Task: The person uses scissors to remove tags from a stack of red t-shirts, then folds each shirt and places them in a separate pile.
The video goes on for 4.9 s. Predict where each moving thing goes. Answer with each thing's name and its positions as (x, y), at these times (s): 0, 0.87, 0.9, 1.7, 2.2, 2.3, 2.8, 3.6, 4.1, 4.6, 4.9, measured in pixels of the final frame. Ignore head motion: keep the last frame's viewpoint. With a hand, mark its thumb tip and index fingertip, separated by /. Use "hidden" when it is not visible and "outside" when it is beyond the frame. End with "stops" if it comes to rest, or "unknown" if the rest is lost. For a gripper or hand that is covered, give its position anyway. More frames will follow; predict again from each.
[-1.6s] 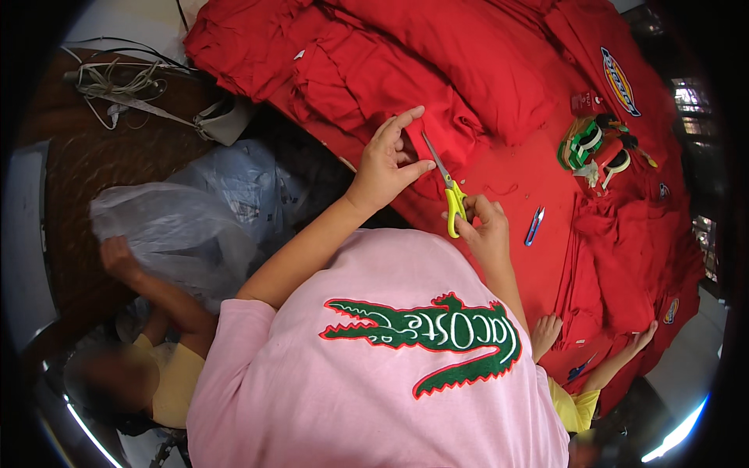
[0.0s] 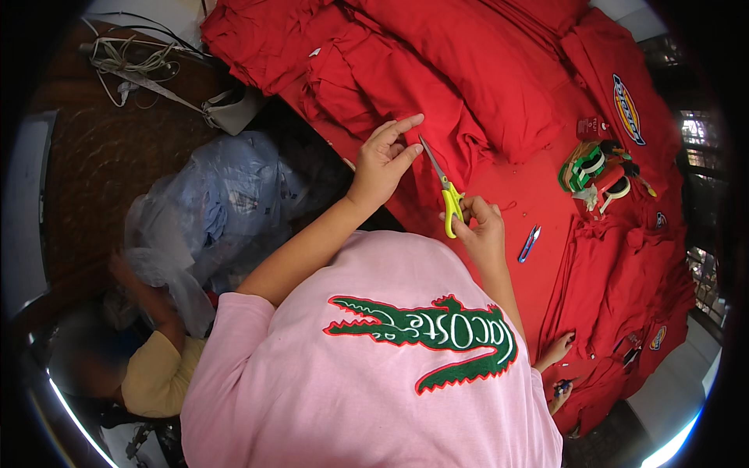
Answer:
yellow-handled scissors: (447, 188) (437, 171) (438, 170) (485, 144) (467, 155) (461, 157) (434, 187) (468, 189) (567, 168) (506, 236) (507, 225)
red sleeveless shirt: (404, 99) (395, 94) (393, 93) (395, 102) (382, 104) (380, 101) (356, 81) (354, 82) (377, 84) (377, 84) hidden
left hand: (420, 160)/(416, 112) (414, 154)/(405, 105) (414, 154)/(404, 104) (395, 115)/(388, 93) (302, 81)/(324, 64) (293, 76)/(314, 60) (297, 58)/(266, 35) (268, 31)/(274, 27) (361, 22)/(370, 12) (316, 56)/(316, 59) (355, 54)/(344, 56)
right hand: (447, 218)/(463, 212) (439, 201)/(454, 195) (439, 201)/(454, 195) (451, 166)/(462, 157) (441, 181)/(456, 176) (441, 186)/(454, 180) (430, 205)/(446, 189) (474, 197)/(483, 188) (557, 183)/(566, 181) (493, 248)/(503, 256) (499, 220)/(511, 225)

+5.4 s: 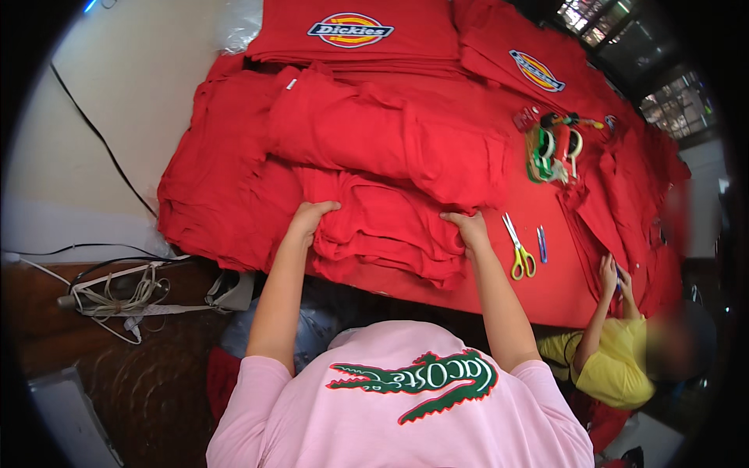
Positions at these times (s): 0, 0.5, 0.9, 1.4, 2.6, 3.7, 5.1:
stack of red shirts: (386, 187) (384, 285) (391, 313) (365, 352) (406, 214) stops
red sleeveless shirt: hidden hidden hidden hidden (409, 221) (409, 205) (408, 181)
left hand: (340, 207)/(340, 208) (324, 332)/(331, 321) (340, 367)/(351, 359) (324, 400)/(335, 395) (316, 169)/(324, 159) (354, 159)/(339, 156) (350, 131)/(357, 120)
right hand: (445, 217)/(456, 206) (436, 331)/(439, 310) (446, 339)/(451, 311) (417, 375)/(411, 370) (527, 258)/(532, 242) (478, 218)/(486, 217) (485, 156)/(485, 150)

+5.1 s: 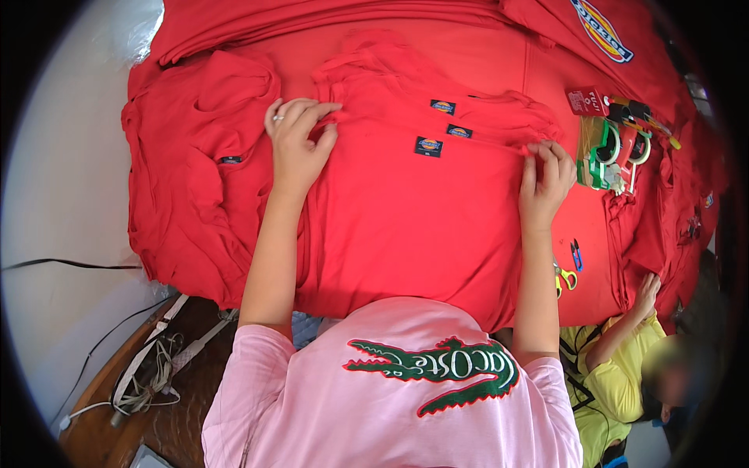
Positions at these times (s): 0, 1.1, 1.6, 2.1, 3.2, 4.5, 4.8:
red sleeveless shirt: (421, 205) (406, 246) (409, 250) (409, 250) hidden hidden hidden
red sleeveless shirt: (461, 131) (461, 131) (461, 131) (440, 167) (403, 261) hidden hidden
red sleeveless shirt: hidden hidden hidden (444, 104) (444, 104) (409, 241) (410, 244)
left hand: (329, 129)/(336, 112) (317, 233)/(323, 226) (363, 171)/(371, 165) (365, 94)/(383, 78) (308, 253)/(318, 245) (318, 258)/(316, 260) (317, 255)/(315, 257)
right hand: (530, 157)/(532, 150) (503, 264)/(499, 252) (512, 193)/(516, 176) (527, 153)/(531, 143) (491, 279)/(491, 276) (496, 282)/(496, 285) (499, 279)/(499, 278)

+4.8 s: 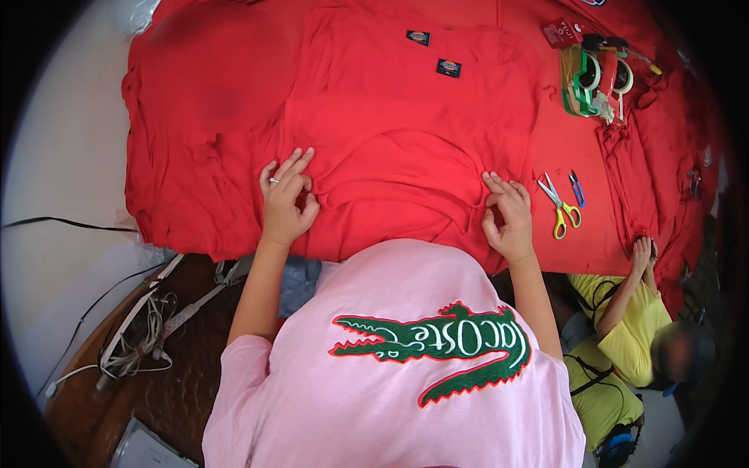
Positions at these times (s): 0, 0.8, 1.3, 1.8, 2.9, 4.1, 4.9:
red sleeveless shirt: (431, 94) (435, 94) (409, 158) (407, 171) (409, 159) hidden hidden
red sleeveless shirt: hidden (411, 78) (411, 78) (411, 78) (414, 78) (405, 160) (405, 160)
red sleeveless shirt: hidden hidden hidden hidden (455, 36) (455, 36) (438, 69)
left hand: (307, 188)/(304, 189) (358, 33)/(358, 22) (305, 179)/(314, 170) (305, 195)/(309, 191) (333, 41)/(335, 27) (348, 57)/(348, 44) outside
right hand: (496, 206)/(496, 203) (522, 84)/(523, 72) (512, 209)/(510, 209) (512, 226)/(510, 227) (498, 66)/(505, 60) (525, 80)/(522, 65) (554, 62)/(561, 75)

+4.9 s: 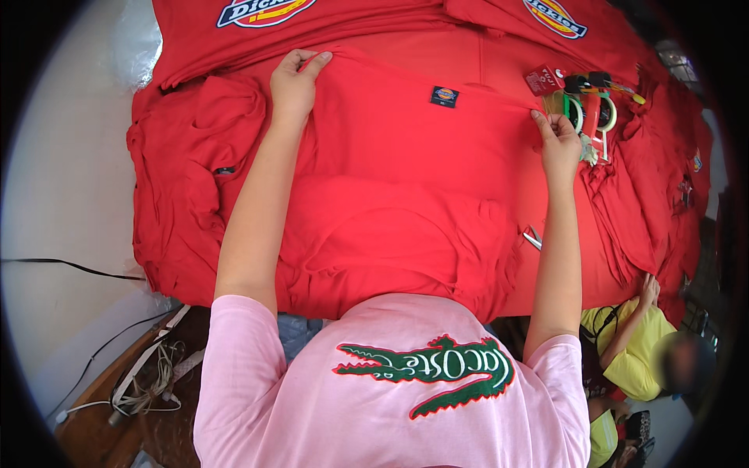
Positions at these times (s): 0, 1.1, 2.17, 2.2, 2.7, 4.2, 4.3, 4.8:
red sleeveless shirt: (424, 135) (393, 226) (393, 226) (393, 226) (393, 226) hidden hidden hidden
red sleeveless shirt: hidden (398, 145) (408, 136) (406, 136) (416, 119) (396, 238) stops
red sleeveless shirt: hidden hidden hidden hidden hidden (402, 133) (405, 132) (355, 145)
left hand: (327, 54)/(322, 57) (313, 203)/(317, 196) (372, 77)/(382, 57) (373, 81)/(385, 62) (315, 54)/(315, 46) (318, 98)/(321, 78) (331, 86)/(330, 64) (303, 76)/(298, 72)
right hand: (536, 113)/(544, 125) (486, 238)/(490, 221) (435, 114)/(441, 102) (430, 118)/(435, 108) (523, 128)/(529, 130) (499, 121)/(502, 107) (488, 109)/(493, 95) (382, 119)/(389, 80)

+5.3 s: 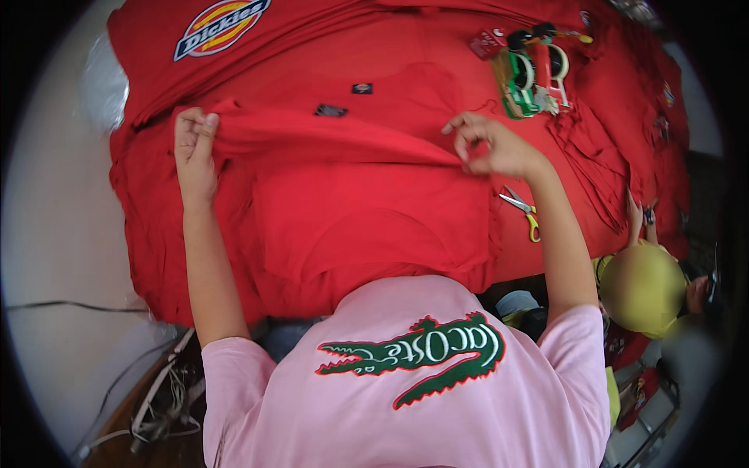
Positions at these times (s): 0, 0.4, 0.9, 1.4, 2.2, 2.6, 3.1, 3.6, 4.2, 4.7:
red sleeveless shirt: (339, 137) (361, 209) (367, 231) (373, 228) (373, 228) hidden hidden hidden hidden hidden
red sleeveless shirt: (365, 97) (365, 97) (365, 97) (365, 97) (365, 118) (366, 177) (367, 219) (367, 211) stops
left hand: (210, 119)/(207, 122) (262, 234)/(261, 229) (277, 262)/(278, 250) (273, 98)/(268, 90) (264, 77)/(264, 71) (235, 177)/(235, 168) (275, 263)/(281, 257) (275, 109)/(265, 99) (261, 92)/(256, 88) (248, 133)/(244, 126)
right hand: (465, 167)/(469, 157) (445, 172)/(447, 156) (467, 248)/(451, 234) (464, 79)/(471, 71) (474, 72)/(474, 66) (513, 180)/(515, 168) (484, 250)/(480, 250) (451, 87)/(460, 71) (485, 83)/(483, 76) (508, 129)/(509, 118)

